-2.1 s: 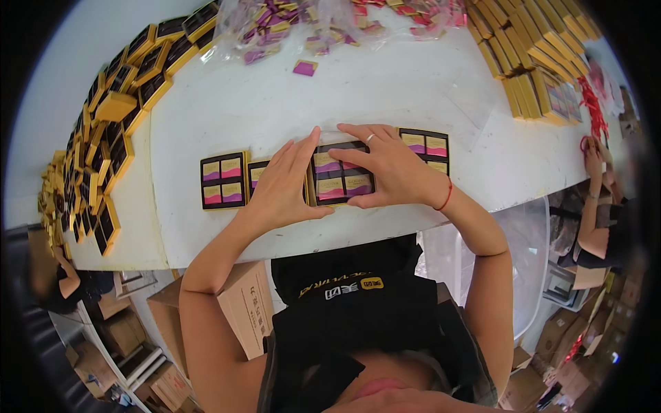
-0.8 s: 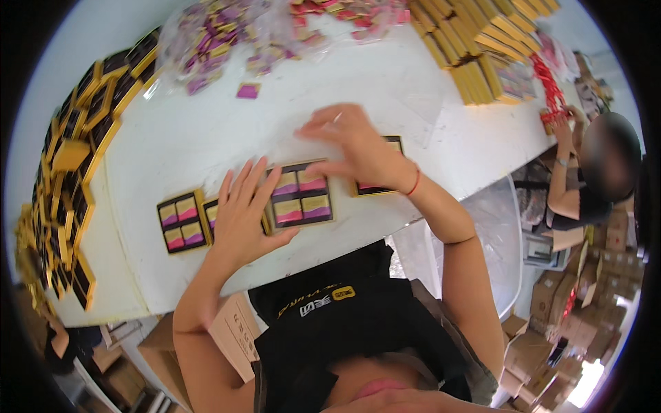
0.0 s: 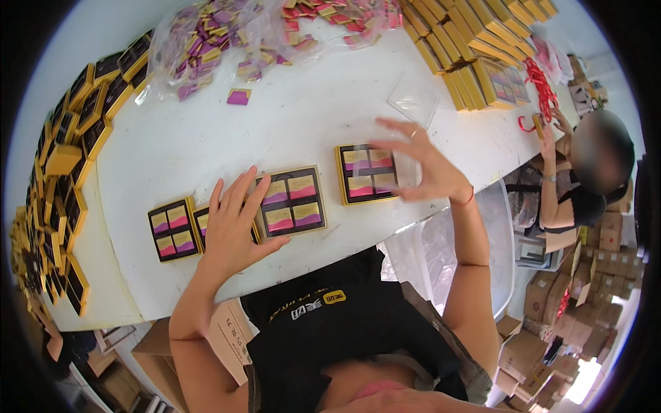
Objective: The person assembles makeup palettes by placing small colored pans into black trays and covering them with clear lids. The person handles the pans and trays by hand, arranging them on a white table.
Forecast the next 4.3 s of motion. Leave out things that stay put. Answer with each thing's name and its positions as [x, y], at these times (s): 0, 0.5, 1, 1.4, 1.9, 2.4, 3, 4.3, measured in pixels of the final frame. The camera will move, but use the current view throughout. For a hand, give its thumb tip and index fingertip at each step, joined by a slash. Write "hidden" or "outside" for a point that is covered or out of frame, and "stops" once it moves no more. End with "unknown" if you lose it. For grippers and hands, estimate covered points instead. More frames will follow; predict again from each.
filled gold and black tray: [207, 225] [207, 225] [207, 225] [207, 225] [223, 234] [226, 232] [243, 223] [243, 223]
clear plastic lid: [393, 165] [382, 175] stops
clear plastic lid: [413, 100] [413, 100] [413, 100] [413, 100] [335, 136] [229, 230] [243, 222] [243, 222]
left hand: [280, 240]/[266, 179] [280, 239]/[269, 177] [282, 239]/[267, 177] [285, 235]/[269, 174] [239, 263]/[197, 207] [245, 259]/[189, 199] [242, 254]/[212, 200] [317, 288]/[339, 257]
right hand: [399, 188]/[375, 145] [398, 203]/[368, 165] [383, 215]/[367, 175] [408, 118]/[420, 74] [327, 107]/[321, 89] [226, 206]/[218, 195] [458, 149]/[462, 135] [341, 267]/[336, 246]

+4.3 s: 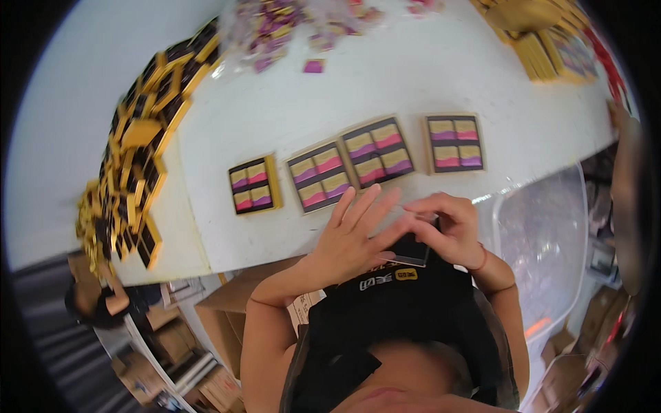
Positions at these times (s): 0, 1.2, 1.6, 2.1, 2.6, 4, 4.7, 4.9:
filled gold and black tray: [254, 186] [249, 184] [313, 186] [307, 194] [336, 170] hidden hidden hidden
filled gold and black tray: [453, 142] [453, 142] [453, 142] [453, 142] [423, 133] hidden hidden hidden
clear plastic lid: [454, 142] [454, 142] [454, 142] [454, 142] [425, 134] hidden hidden hidden
clear plastic lid: [409, 244] [240, 185] [313, 185] [308, 192] [337, 169] hidden hidden hidden
left hand: [386, 252]/[408, 218] [265, 214]/[243, 164] [318, 220]/[297, 159] [271, 205]/[292, 176] [278, 178]/[314, 154] unknown
right hand: [410, 228]/[406, 206] [380, 208]/[373, 195] [398, 178]/[366, 134] [360, 229]/[314, 149] [429, 185]/[417, 77] unknown

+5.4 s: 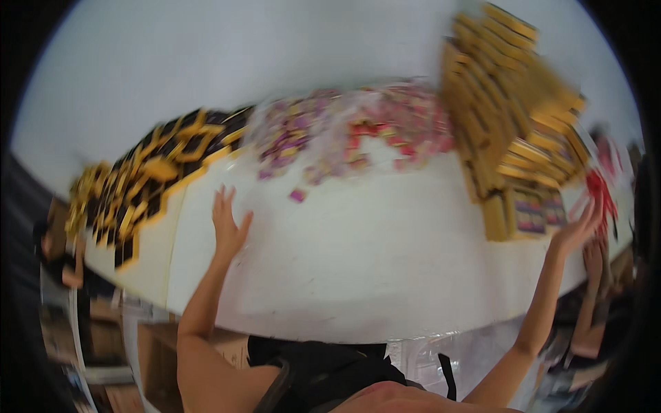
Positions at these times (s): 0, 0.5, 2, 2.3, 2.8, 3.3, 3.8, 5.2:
empty gold and black tray: hidden hidden [324, 276] [325, 280] [353, 281] [338, 288] [350, 282] [350, 282]
empty gold and black tray: [159, 168] [159, 168] [159, 168] [159, 168] [180, 233] [215, 267] [291, 264] [291, 264]
left hand: [248, 215]/[233, 191] [176, 214]/[161, 209] [274, 304]/[277, 294] [200, 234]/[188, 218] [188, 237]/[178, 227] [212, 274]/[199, 250] [179, 237]/[157, 226] [308, 203]/[295, 188]
right hand: [591, 202]/[598, 192] [391, 253]/[393, 231] [334, 303]/[312, 274] [338, 303]/[352, 257] [353, 305]/[373, 260] [351, 311]/[345, 261] [342, 317]/[344, 269] [305, 170]/[302, 167]

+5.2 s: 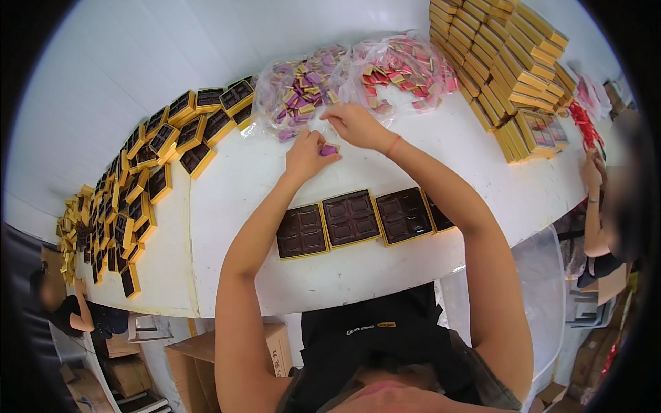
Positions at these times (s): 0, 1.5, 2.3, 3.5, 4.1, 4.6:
plastic bag of purple pans: [302, 91] [302, 91] [302, 91] [302, 91] [295, 87] [317, 89]
purple and gold pan: [328, 151] [286, 226] [281, 227] [286, 219] stops
purple and gold pan: hidden [349, 150] [309, 227] [307, 238] [314, 239] [314, 239]
left hand: [336, 158]/[319, 146] [281, 226]/[279, 217] [295, 230]/[285, 222] [287, 218]/[289, 205] [280, 101]/[253, 90] [292, 128]/[283, 115]
right hand: [332, 121]/[327, 120] [348, 161]/[354, 146] [328, 232]/[316, 232] [315, 245]/[316, 236] [304, 99]/[302, 86] [352, 128]/[363, 99]

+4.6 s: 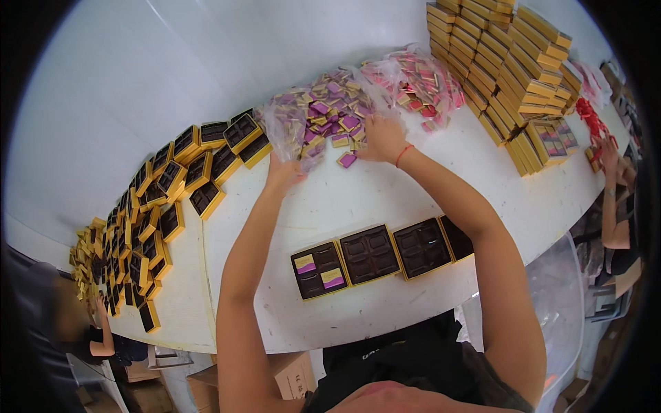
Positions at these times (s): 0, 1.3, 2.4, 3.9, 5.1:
plastic bag of purple pans: [322, 117] [323, 117] [327, 98] [312, 128] [312, 128]
purple and gold pan: hidden hidden hidden [328, 170] [344, 239]
purple and gold pan: hidden hidden hidden [366, 95] [385, 232]
left hand: [300, 159]/[291, 145] [273, 104]/[278, 101] [260, 41]/[261, 40] [326, 173]/[318, 160] [344, 238]/[351, 225]
right hand: [361, 155]/[370, 123] [334, 82]/[348, 78] [359, 99]/[353, 95] [356, 105]/[359, 100] [388, 227]/[375, 218]

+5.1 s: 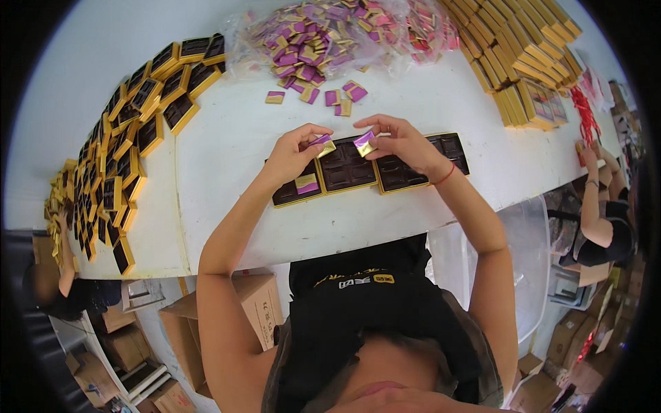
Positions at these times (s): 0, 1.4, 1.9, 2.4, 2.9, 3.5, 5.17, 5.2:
purple and gold pan: [322, 146] [339, 158] stops
purple and gold pan: [365, 144] [363, 180] [363, 180] [363, 180] hidden hidden hidden hidden
purple and gold pan: [333, 98] [335, 97] [366, 121] [388, 149] [391, 152] [394, 155] [371, 152] [371, 152]
purple and gold pan: [354, 91] [358, 87] [423, 143] [431, 161] [426, 163] [410, 175] [401, 183] [401, 183]
purple and gold pan: [343, 107] [343, 107] [343, 107] [343, 107] [343, 107] [343, 107] [436, 149] [437, 147]
purple and gold pan: hidden hidden [357, 82] [357, 82] [357, 82] [357, 82] [471, 158] [465, 154]
left hand: [322, 147]/[330, 135] [336, 106]/[332, 92] [361, 124]/[361, 118] [380, 154]/[384, 142] [371, 152]/[390, 151] [392, 202]/[394, 152] [432, 162]/[438, 140] [434, 161]/[440, 139]
right hand: [369, 138]/[356, 128] [356, 93]/[363, 81] [427, 151]/[421, 141] [430, 170]/[426, 157] [426, 168]/[420, 155] [419, 180]/[416, 170] [465, 154]/[466, 147] [464, 153]/[465, 146]

